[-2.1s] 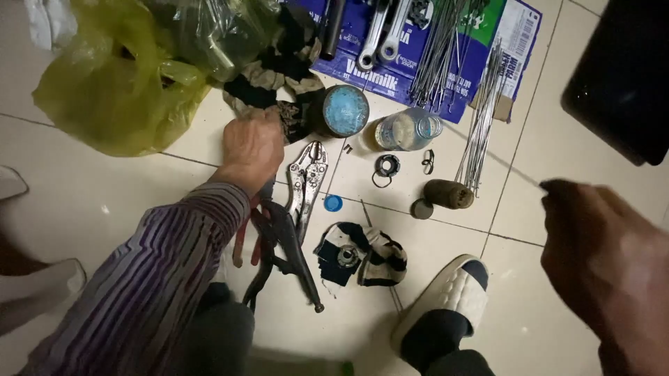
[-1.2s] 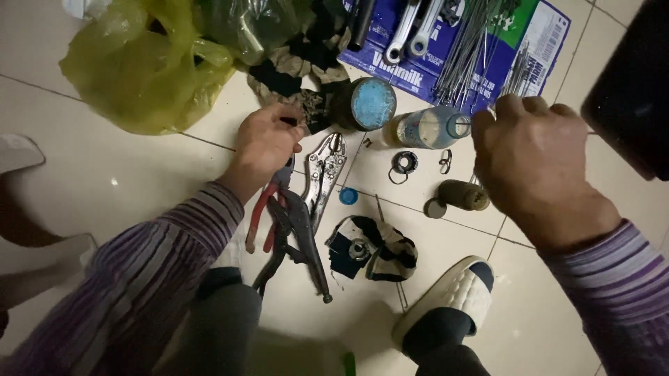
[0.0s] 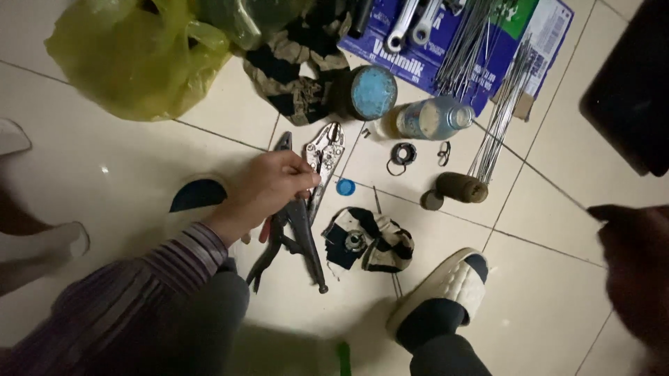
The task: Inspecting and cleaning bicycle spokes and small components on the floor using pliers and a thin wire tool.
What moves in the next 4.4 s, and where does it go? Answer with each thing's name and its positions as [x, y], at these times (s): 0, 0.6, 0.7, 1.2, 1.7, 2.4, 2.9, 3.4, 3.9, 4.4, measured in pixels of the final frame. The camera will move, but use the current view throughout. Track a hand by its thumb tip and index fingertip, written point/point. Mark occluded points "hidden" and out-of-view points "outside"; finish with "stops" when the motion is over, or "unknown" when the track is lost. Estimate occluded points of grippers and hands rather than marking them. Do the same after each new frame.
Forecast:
thin metal bicycle spoke: [531, 167] [398, 215] [393, 219] [387, 224] [381, 216] [386, 200] [392, 205] [423, 197] [451, 193] [493, 178]
thin metal bicycle spoke: [378, 203] [378, 203] [378, 203] [378, 203] [382, 218] [388, 201] [395, 204] [426, 196] [448, 188] [488, 176]
left hand: [314, 181]/[312, 178] [366, 253]/[355, 256] [362, 257]/[349, 260] [346, 273]/[349, 264] [343, 275]/[341, 270] [349, 268]/[339, 271] [358, 265]/[342, 269] [341, 273]/[341, 271] stops
right hand: [616, 226]/[593, 215] [411, 262]/[413, 254] [400, 268]/[404, 259] [384, 278]/[395, 264] [396, 266]/[393, 249] [402, 250]/[407, 227] [431, 245]/[420, 229] [463, 202]/[463, 202] [471, 196]/[473, 189] [585, 211]/[561, 190]

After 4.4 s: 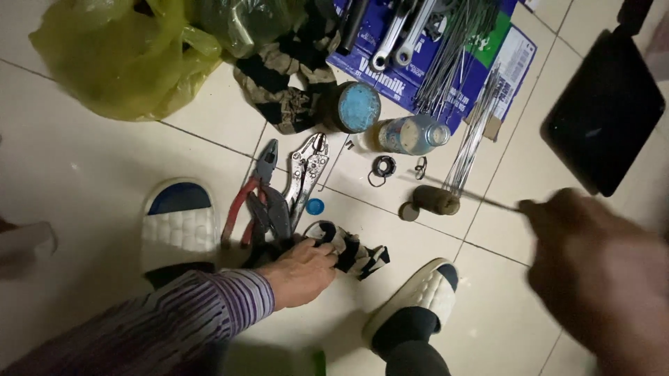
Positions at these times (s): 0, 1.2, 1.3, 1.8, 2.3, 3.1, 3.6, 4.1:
thin metal bicycle spoke: [470, 194] [494, 141] [493, 141] [488, 142] [483, 144] [445, 137] [484, 169] [518, 196]
thin metal bicycle spoke: [470, 195] [487, 142] [487, 142] [480, 144] [473, 146] [432, 139] [475, 171] [513, 198]
small black and cream striped rag: [353, 251] [350, 251] [351, 251] [350, 251] [350, 252] [347, 252] [354, 249] [333, 240]
left hand: [322, 282]/[323, 278] [322, 283]/[329, 275] [320, 284]/[325, 276] [322, 282]/[326, 277] [318, 285]/[324, 280] [315, 286]/[325, 281] [350, 277]/[341, 273] [370, 264]/[375, 261]
right hand: [549, 228]/[529, 208] [588, 158]/[573, 145] unknown

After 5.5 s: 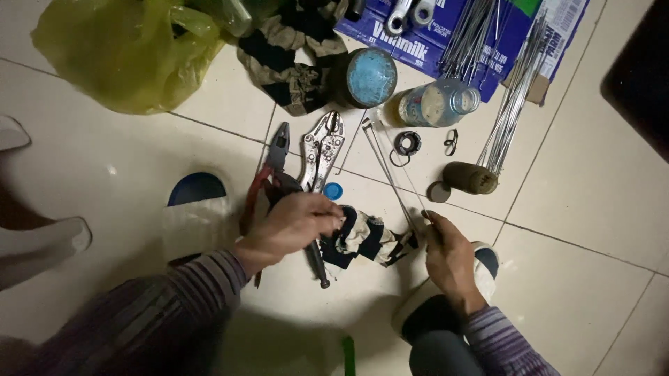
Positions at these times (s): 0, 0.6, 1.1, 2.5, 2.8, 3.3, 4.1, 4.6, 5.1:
thin metal bicycle spoke: [406, 175] [380, 209] [377, 206] [379, 207] [377, 207] [376, 209] [375, 209] [374, 214] [373, 224]
left hand: [338, 224]/[340, 216] [317, 164]/[331, 162] [325, 171]/[334, 162] [324, 173]/[335, 169] [323, 174]/[332, 170] [322, 173]/[335, 172] [320, 174]/[333, 171] [323, 185]/[329, 180] [316, 194]/[324, 194]
right hand: [429, 229]/[426, 213] [437, 270]/[425, 247] [434, 267]/[423, 244] [441, 268]/[429, 244] [435, 265]/[425, 244] [434, 267]/[423, 244] [434, 268]/[423, 244] [437, 272]/[423, 250] [439, 280]/[418, 248]

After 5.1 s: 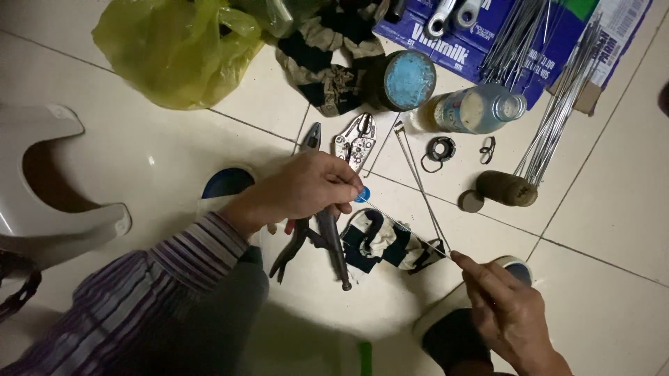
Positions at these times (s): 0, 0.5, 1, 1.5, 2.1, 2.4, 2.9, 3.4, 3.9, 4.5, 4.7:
thin metal bicycle spoke: [408, 229] [407, 239] [416, 234] stops
left hand: [353, 195]/[360, 196] [353, 200]/[366, 197] [372, 209]/[388, 196] [376, 210]/[389, 200] [377, 213]/[390, 202] [375, 214]/[387, 202] [375, 214]/[387, 203] [373, 214]/[384, 203] [375, 216]/[386, 206] [374, 218]/[384, 207] [374, 215]/[387, 203]
right hand: [475, 293]/[454, 258] [466, 291]/[446, 283] [465, 276]/[451, 265] [467, 273]/[448, 257] [453, 273]/[454, 258] [457, 274]/[445, 261] [447, 273]/[436, 262] [441, 278]/[435, 258] [438, 279]/[443, 262] [450, 271]/[439, 266] [444, 277]/[444, 265]

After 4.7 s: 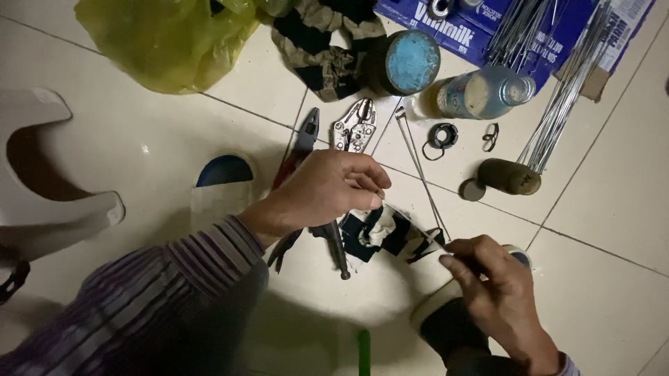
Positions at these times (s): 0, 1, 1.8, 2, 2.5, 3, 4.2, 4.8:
thin metal bicycle spoke: [414, 226] [418, 221] [417, 217] [415, 219] [412, 222] [410, 227] [566, 237] [609, 55]
left hand: [373, 205]/[386, 191] [380, 199]/[386, 195] [377, 192]/[382, 198] [376, 191]/[381, 197] [373, 192]/[371, 207] [370, 193]/[378, 192] [366, 180]/[371, 162] [343, 212]/[343, 205]
right hand: [443, 267]/[444, 255] [451, 257]/[443, 246] [461, 260]/[455, 239] [462, 261]/[448, 244] [450, 260]/[445, 248] [445, 263]/[426, 255] [570, 209]/[544, 203] [622, 10]/[619, 2]

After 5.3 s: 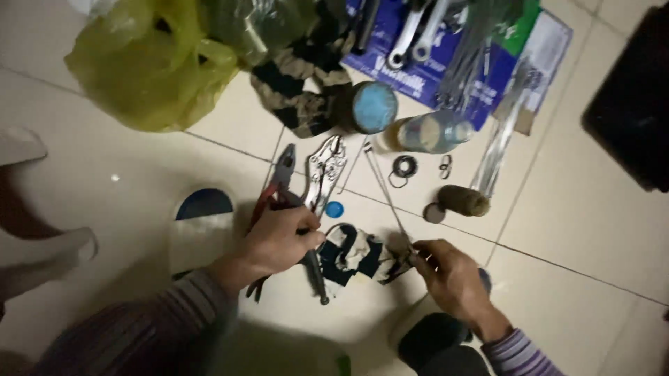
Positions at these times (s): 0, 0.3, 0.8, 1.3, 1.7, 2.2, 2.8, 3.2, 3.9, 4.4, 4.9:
thin metal bicycle spoke: [392, 205] [387, 201] [385, 199] [404, 207] [407, 212] [388, 216] [385, 217] [381, 203] [384, 209] stops
left hand: [328, 236]/[322, 224] [316, 230]/[311, 223] [319, 205]/[312, 200] [296, 122]/[291, 107] [294, 123]/[290, 117] [295, 126]/[296, 116] [293, 124]/[287, 124] [325, 159]/[341, 157] [331, 167]/[345, 164] [340, 175]/[347, 168] [341, 180]/[348, 173]
right hand: [412, 258]/[414, 247] [397, 238]/[404, 222] [392, 237]/[403, 233] [434, 268]/[429, 259] [432, 263]/[427, 261] [418, 262]/[410, 254] [419, 261]/[411, 252] [421, 256]/[412, 241] [419, 259]/[414, 242] [432, 258]/[421, 243] [426, 257]/[420, 245]

